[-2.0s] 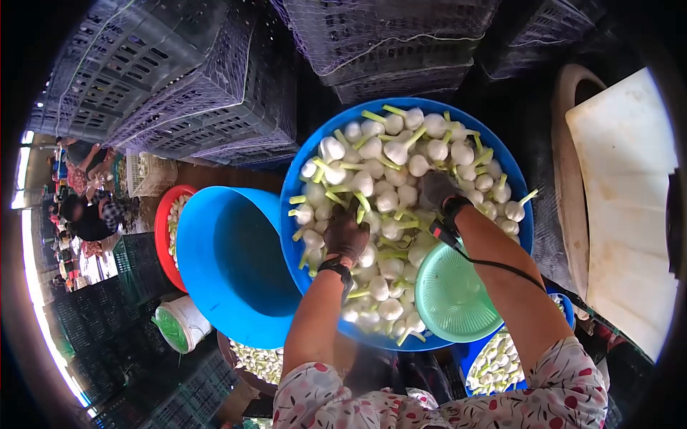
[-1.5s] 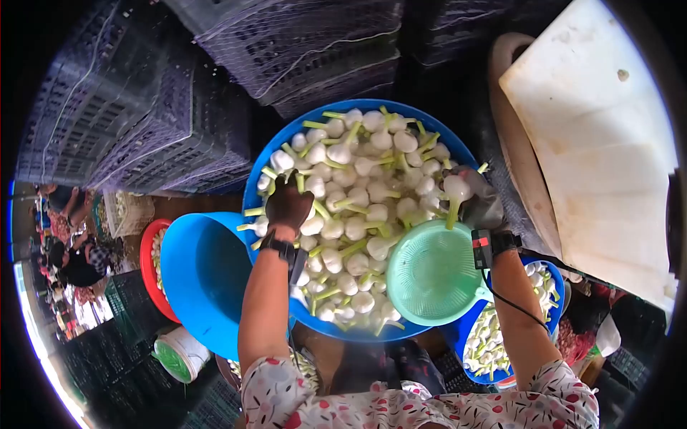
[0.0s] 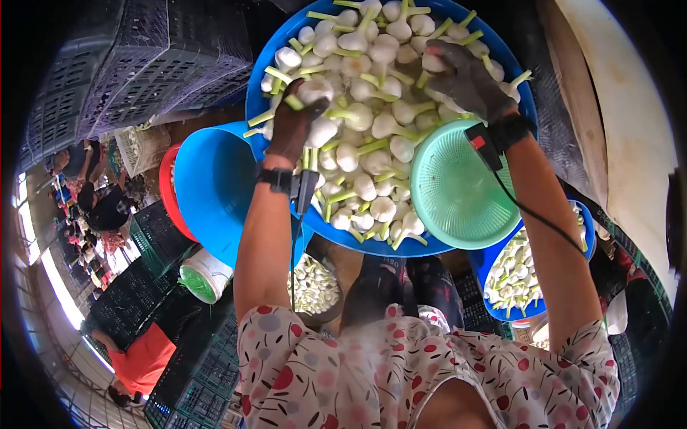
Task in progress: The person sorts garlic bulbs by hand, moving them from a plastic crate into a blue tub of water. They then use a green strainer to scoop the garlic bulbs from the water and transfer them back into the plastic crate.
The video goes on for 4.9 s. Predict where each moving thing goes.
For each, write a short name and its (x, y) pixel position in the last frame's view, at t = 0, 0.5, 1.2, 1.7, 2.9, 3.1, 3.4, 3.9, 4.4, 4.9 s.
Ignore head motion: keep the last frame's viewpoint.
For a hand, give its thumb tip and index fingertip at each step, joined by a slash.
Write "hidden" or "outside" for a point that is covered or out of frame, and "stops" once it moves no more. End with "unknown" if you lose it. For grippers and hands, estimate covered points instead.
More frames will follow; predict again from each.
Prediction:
handful of garlic bulbs: (315, 94) (348, 204) (376, 213) (365, 208) (531, 353) (516, 393) (491, 379) (477, 374) hidden hidden
couple of garlic bulbs: (437, 64) (447, 163) (455, 179) (466, 97) (512, 362) (496, 397) (470, 387) (467, 376) stops
left hand: (326, 101)/(311, 83) (315, 202)/(353, 168) (386, 219)/(371, 188) (374, 201)/(375, 185) (544, 349)/(537, 341) (524, 395)/(520, 386) (499, 381)/(500, 376) (478, 378)/(479, 369) (484, 370)/(490, 370) (471, 374)/(476, 370)
right hand: (430, 81)/(428, 50) (458, 175)/(444, 126) (463, 181)/(462, 145) (469, 89)/(461, 63) (530, 374)/(531, 351) (503, 407)/(506, 396) (478, 397)/(476, 389) (472, 389)/(471, 379) (477, 383)/(481, 378) (464, 415)/(474, 401)

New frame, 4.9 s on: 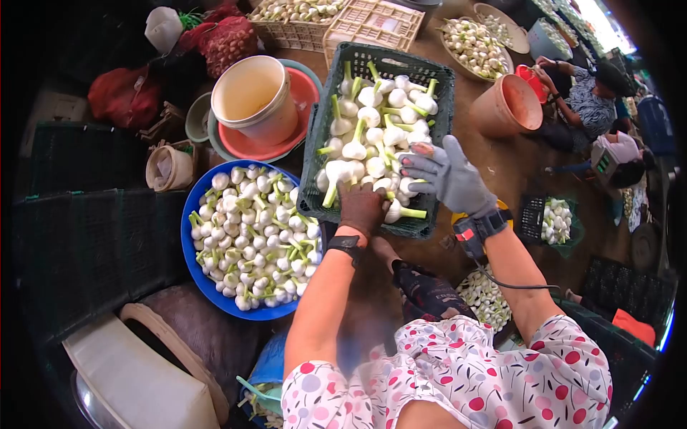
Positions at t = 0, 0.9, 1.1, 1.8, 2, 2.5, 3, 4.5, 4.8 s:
green plastic strainer: (270, 400) (270, 400) (270, 400) (270, 400) (270, 400) (285, 405) (297, 330) (273, 254) (271, 251)
left hand: (387, 200)/(377, 192) (410, 203)/(403, 200) (414, 204)/(408, 194) (295, 339)/(286, 334) (289, 388)/(275, 390) (297, 391)/(296, 392) (325, 358)/(324, 350) (225, 298)/(224, 296) (257, 293)/(238, 285)
right hand: (457, 136)/(414, 145) (477, 182)/(488, 176) (455, 176)/(462, 158) (474, 199)/(477, 202) (466, 221)/(467, 228) (417, 288)/(418, 279) (328, 338)/(338, 336) (303, 291)/(303, 287) (294, 285)/(298, 283)

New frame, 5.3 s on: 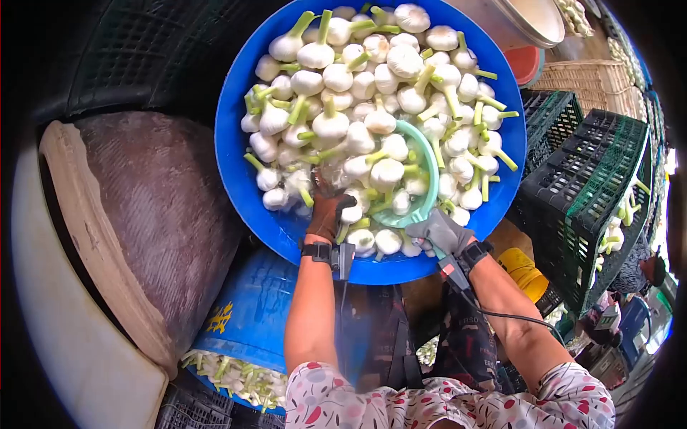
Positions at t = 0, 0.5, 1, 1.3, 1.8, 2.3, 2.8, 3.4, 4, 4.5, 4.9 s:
green plastic strainer: (406, 175) (424, 186) (536, 277) (643, 322) (669, 261) (611, 290) (394, 197) (445, 212) (644, 296) hidden hidden
scoop of garlic bulbs: (384, 172) (397, 172) (555, 286) (641, 290) (616, 213) (616, 213) (616, 213) (616, 213) (616, 213) hidden hidden
scoop of garlic bulbs: hidden hidden hidden hidden hidden hidden hidden (394, 206) (626, 259) (617, 219) (617, 219)
single garlic bulb with stem: hidden hidden hidden hidden (588, 280) (443, 317) (354, 239) (384, 262) (531, 289) (605, 297) (575, 314)
left hand: (353, 194)/(323, 164) (390, 199)/(373, 157) (569, 349)/(592, 287) unknown
right hand: (411, 228)/(416, 237) (421, 257)/(424, 265) (520, 394)/(509, 394) (602, 394)/(599, 393) (637, 272)/(633, 272) (569, 369)/(565, 366) (411, 252)/(411, 252) (443, 300)/(439, 297) (602, 372)/(596, 374) (646, 261)/(647, 257) (662, 227)/(662, 222)

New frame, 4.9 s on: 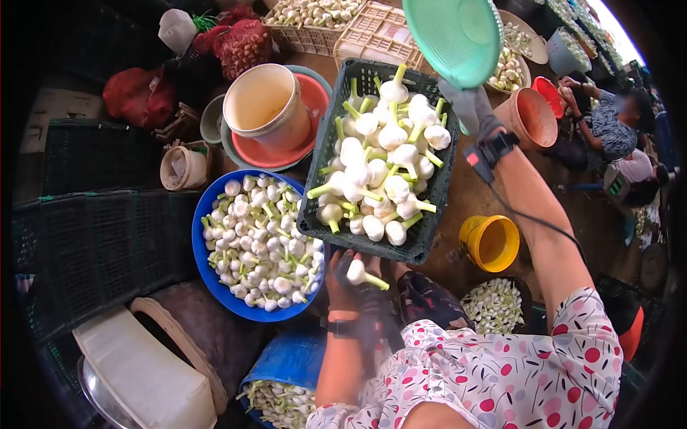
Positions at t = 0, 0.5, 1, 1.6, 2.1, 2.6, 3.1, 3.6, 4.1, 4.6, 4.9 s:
green plastic strainer: (453, 34) (378, 44) (463, 46) (599, 285) (576, 368) (599, 320) (601, 250) (590, 248) (563, 291) (518, 318) (509, 339)
dark green crate of garlic: (379, 161) (385, 163) (407, 173) (522, 253) (554, 293) (570, 252) (560, 238) stops
single garlic bulb with stem: (357, 272) (366, 252) (361, 259) (508, 246) (575, 248) (579, 211) (544, 226) (548, 233) (549, 226) (563, 268) (570, 283)
left hand: (363, 265)/(352, 253) (374, 252)/(361, 235) (370, 260)/(366, 247) (507, 243)/(514, 236) (579, 249)/(578, 248) (582, 212)/(578, 210) (545, 229)/(544, 228) (548, 235)/(549, 235) (549, 230)/(551, 229) (564, 271)/(564, 269) (566, 289)/(571, 287)
right hand: (444, 86)/(439, 84) (398, 61)/(396, 65) (461, 82)/(460, 91) (578, 286)/(575, 284) (570, 353)/(563, 350) (591, 308)/(587, 309) (592, 249)/(589, 251) (586, 246)/(582, 249) (554, 284)/(552, 286) (505, 315)/(503, 313) (496, 340)/(492, 338)

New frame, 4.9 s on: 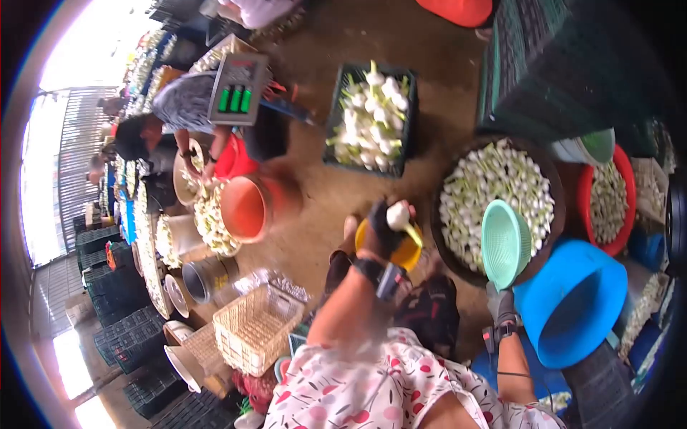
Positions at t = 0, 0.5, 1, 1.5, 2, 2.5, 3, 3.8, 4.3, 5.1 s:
green plastic strainer: (506, 243) (509, 285) (496, 285) (522, 313) (508, 266) (375, 343) (366, 366) (371, 417) (392, 417) (392, 417)
single garlic bulb with stem: (398, 217) (363, 197) (381, 256) (478, 285) hidden hidden hidden hidden hidden hidden
single garlic bulb with stem: hidden hidden hidden hidden hidden hidden hidden hidden (357, 399) (353, 415)
left hand: (408, 225)/(407, 204) (350, 188)/(370, 190) (372, 244)/(385, 243) (480, 281)/(481, 278) (366, 339)/(368, 334) (386, 414)/(388, 410) (389, 403)/(391, 401) (403, 420)/(401, 413) (409, 413)/(407, 408) (402, 406)/(399, 400)
right hand: (489, 290)/(488, 290) (472, 317)/(472, 317) (471, 324)/(469, 327) (501, 352)/(497, 356) (497, 324)/(497, 326) (415, 355)/(418, 353) (408, 364)/(414, 366) (372, 424)/(367, 421) (365, 401)/(365, 398) (355, 416)/(346, 411)

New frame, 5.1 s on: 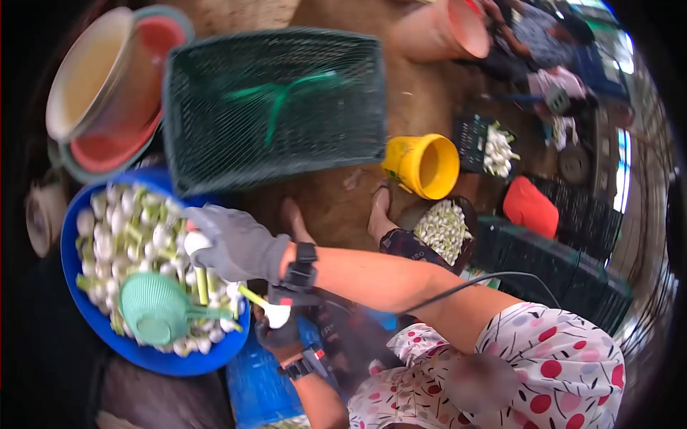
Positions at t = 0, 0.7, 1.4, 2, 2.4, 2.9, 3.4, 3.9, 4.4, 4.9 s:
single garlic bulb with stem: (277, 313) (473, 188) (512, 172) (525, 151) hidden hidden hidden hidden hidden hidden
single garlic bulb with stem: (198, 246) (504, 165) hidden hidden hidden hidden hidden hidden hidden hidden
left hand: (276, 314)/(261, 297) (472, 179)/(466, 176) (506, 177)/(510, 169) (466, 195)/(464, 203) (461, 204)/(464, 210) (457, 213)/(451, 210) (437, 233)/(429, 219) (270, 320)/(279, 309) (321, 410)/(316, 400) (389, 405)/(388, 401)
right hand: (199, 253)/(191, 214) (511, 164)/(510, 166) (513, 172)/(511, 168) (523, 153)/(529, 149) (497, 150)/(499, 142) (488, 198)/(485, 195) (485, 248)/(480, 249) (480, 262)/(477, 267) (453, 210)/(459, 218) (421, 207)/(427, 206)

